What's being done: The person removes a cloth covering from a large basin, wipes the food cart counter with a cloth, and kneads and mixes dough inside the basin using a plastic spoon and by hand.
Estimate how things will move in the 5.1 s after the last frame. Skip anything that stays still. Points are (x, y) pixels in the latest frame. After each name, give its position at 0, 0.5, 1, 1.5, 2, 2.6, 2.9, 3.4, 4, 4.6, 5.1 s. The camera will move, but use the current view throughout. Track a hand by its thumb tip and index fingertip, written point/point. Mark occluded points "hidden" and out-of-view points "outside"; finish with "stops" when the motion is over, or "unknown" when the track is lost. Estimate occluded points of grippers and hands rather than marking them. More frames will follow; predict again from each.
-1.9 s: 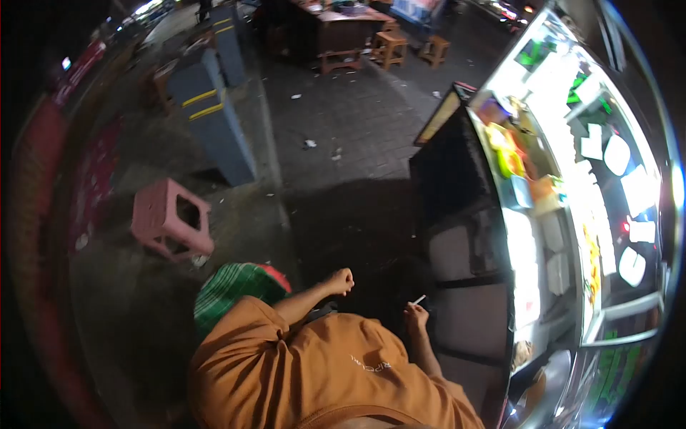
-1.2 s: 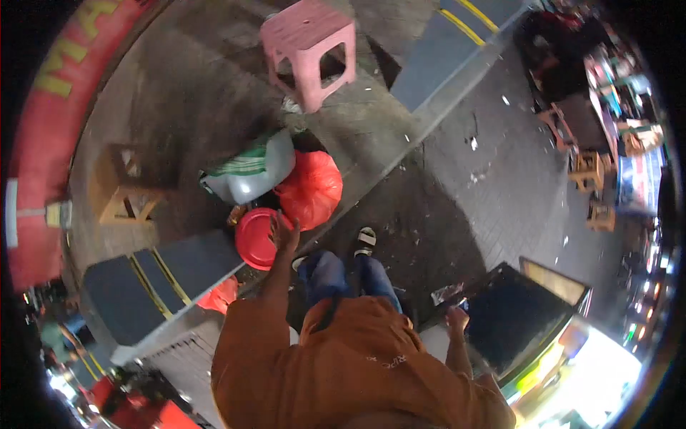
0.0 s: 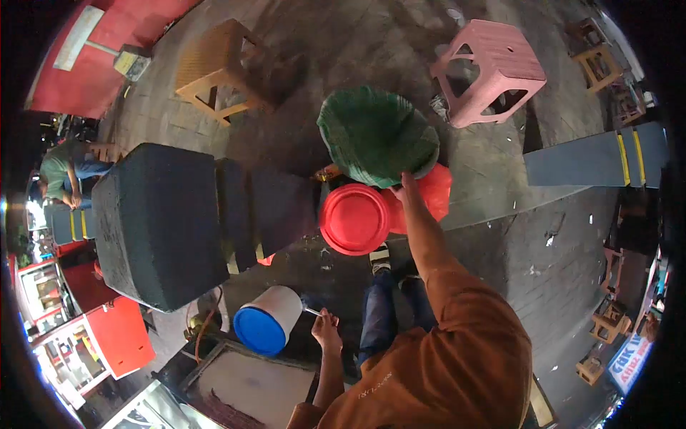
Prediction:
green checked cloth: (377, 135) (393, 170) (374, 235) (386, 263) (303, 326) (261, 341) (260, 341) (214, 386) (200, 404) (255, 402) (241, 398)
large metal dough basin: (382, 142) (402, 180) (382, 216) (377, 243) (287, 319) (244, 336) stops
cigarette: (312, 312) (329, 340) (343, 361) (344, 366) (348, 372) (348, 379) (353, 378) (363, 375) (342, 423) outside outside
left hand: (324, 311)/(327, 310) (341, 336)/(333, 341) (354, 353)/(354, 350) (357, 355)/(354, 352) (362, 359)/(361, 357) (353, 367)/(353, 364) (357, 363)/(356, 362) (357, 360)/(361, 358) (334, 407)/(337, 409) outside (257, 428)/outside
right hand: (403, 165)/(400, 170) (441, 240)/(446, 229) (426, 263)/(430, 256) (454, 257)/(452, 243) (338, 305)/(343, 295) (267, 321)/(271, 309) (269, 322)/(276, 318) (175, 400)/(181, 403) outside outside outside/(197, 428)

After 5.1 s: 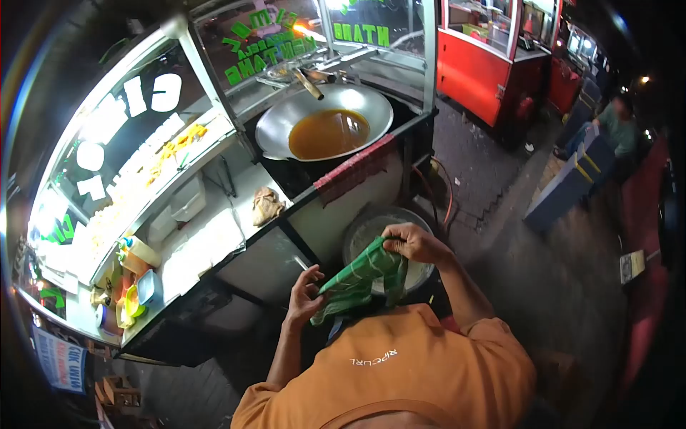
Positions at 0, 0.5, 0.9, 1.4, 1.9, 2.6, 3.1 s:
green checked cloth: (362, 277) (393, 301) (362, 321) (384, 351) (389, 380) (382, 325) (321, 253)
cigarette: (301, 264) (363, 217) (520, 358) outside outside outside hidden
left hand: (330, 294)/(318, 267) (359, 235)/(361, 234) (496, 341)/(500, 334) outside outside (351, 333)/(354, 328) (274, 237)/(300, 237)
right hand: (384, 248)/(383, 247) (363, 289)/(361, 286) (362, 311)/(362, 305) (380, 369)/(386, 351) (390, 393)/(394, 375) (402, 318)/(400, 315) (323, 261)/(327, 249)

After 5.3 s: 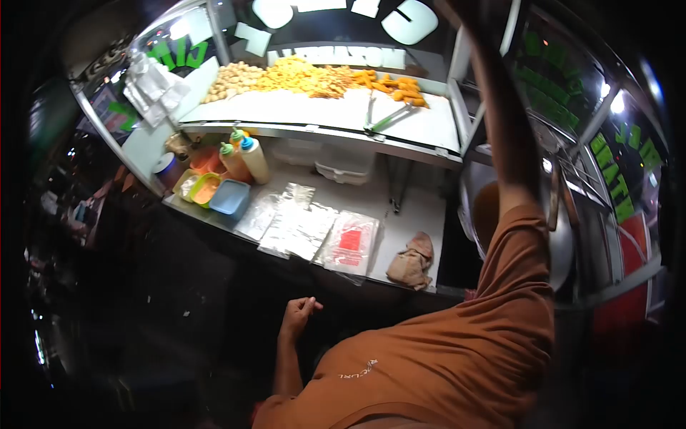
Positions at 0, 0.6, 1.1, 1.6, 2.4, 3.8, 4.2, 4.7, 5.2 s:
crumpled beige rag: (412, 263) (412, 263) (412, 263) (412, 263) (412, 263) (412, 263) (404, 255) (425, 254) (315, 188)
left hand: (316, 304)/(318, 315) (310, 339)/(310, 340) (314, 356)/(313, 355) (345, 363)/(352, 361) unknown
right hand: outside (307, 365)/(301, 360) (308, 374)/(306, 367) (368, 415)/(364, 398) unknown

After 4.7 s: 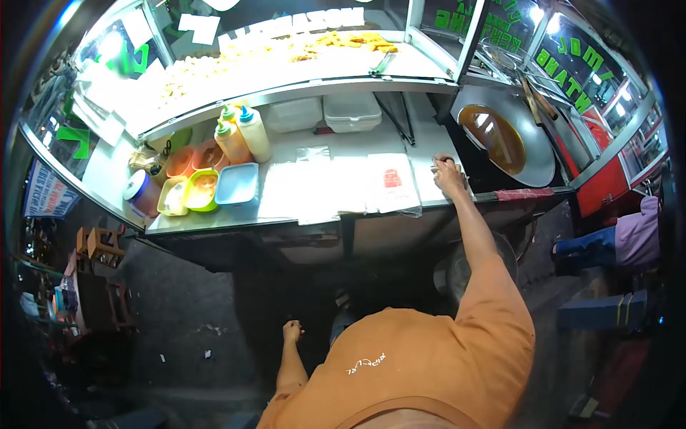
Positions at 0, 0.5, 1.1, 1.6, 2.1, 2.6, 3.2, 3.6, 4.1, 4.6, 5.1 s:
crumpled beige rag: (450, 174) (327, 145) (379, 146) (439, 174) (434, 176) (440, 177) stops
white plastic spoon: hidden hidden hidden hidden hidden hidden hidden (171, 65) (376, 205) (451, 282) (455, 288)
left hand: (297, 321)/(300, 321) (351, 216)/(347, 197) (404, 205)/(389, 179) (413, 212)/(400, 194) (378, 280)/(374, 271) (309, 350)/(311, 351) (249, 323)/(253, 328) (253, 304)/(257, 311) (354, 284)/(359, 281) (469, 309)/(467, 308) (460, 307)/(456, 314)
right hand: (443, 168)/(442, 158) (332, 152)/(324, 145) (383, 146)/(374, 139) (446, 181)/(442, 174) (429, 173)/(426, 162) (201, 145)/(194, 138) (176, 107)/(185, 99) (169, 71)/(173, 69) (411, 223)/(409, 217) (453, 313)/(455, 306) (456, 315)/(456, 308)

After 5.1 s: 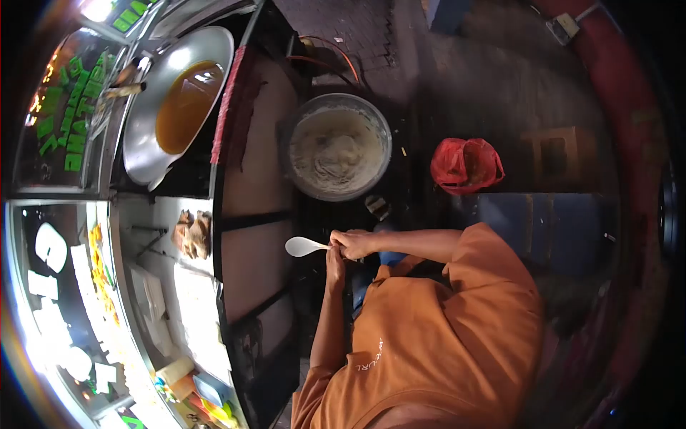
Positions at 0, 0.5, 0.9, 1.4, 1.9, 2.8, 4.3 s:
large metal dough basin: (339, 147) (339, 147) (339, 147) (339, 147) (339, 147) (334, 140) (217, 252)
white plastic spoon: (307, 247) (317, 165) (333, 135) (356, 122) (490, 147) (396, 106) (278, 324)
crumpled clear plastic scrap: hidden hidden hidden (354, 137) (474, 156) hidden hidden
left hand: (333, 242)/(344, 241) (333, 184)/(335, 191) (334, 242)/(334, 245) (336, 235)/(337, 236) (345, 233)/(345, 233) (337, 230)/(336, 232) (220, 349)/(228, 342)
right hand: (339, 252)/(334, 244) (334, 174)/(334, 173) (344, 141)/(345, 137) (366, 137)/(368, 137) (481, 160)/(484, 161) (382, 126)/(387, 127) (295, 318)/(277, 309)

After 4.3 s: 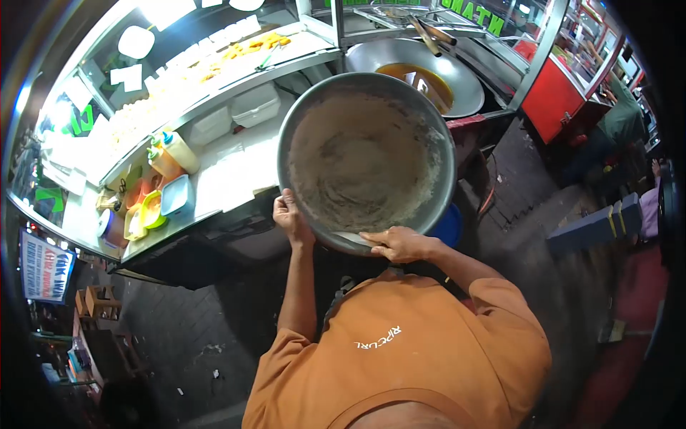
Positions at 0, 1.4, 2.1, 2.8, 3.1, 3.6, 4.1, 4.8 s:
large metal dough basin: (367, 164) (379, 165) (377, 162) (384, 164) stops
white plastic spoon: (352, 237) (332, 201) (324, 154) (318, 161) (317, 161) (328, 127) (334, 123) (346, 112)
left hand: (285, 193)/(295, 199) (300, 163)/(295, 153) (299, 174)/(295, 162) (308, 175)/(301, 162) (311, 177)/(301, 164) (318, 181)/(302, 167) (318, 188)/(301, 175) (320, 204)/(298, 192)
right hand: (372, 248)/(363, 231) (337, 206)/(326, 200) (316, 169)/(315, 165) (316, 150)/(311, 146) (315, 163)/(312, 153) (327, 121)/(320, 127) (330, 122)/(323, 122) (339, 107)/(338, 109)

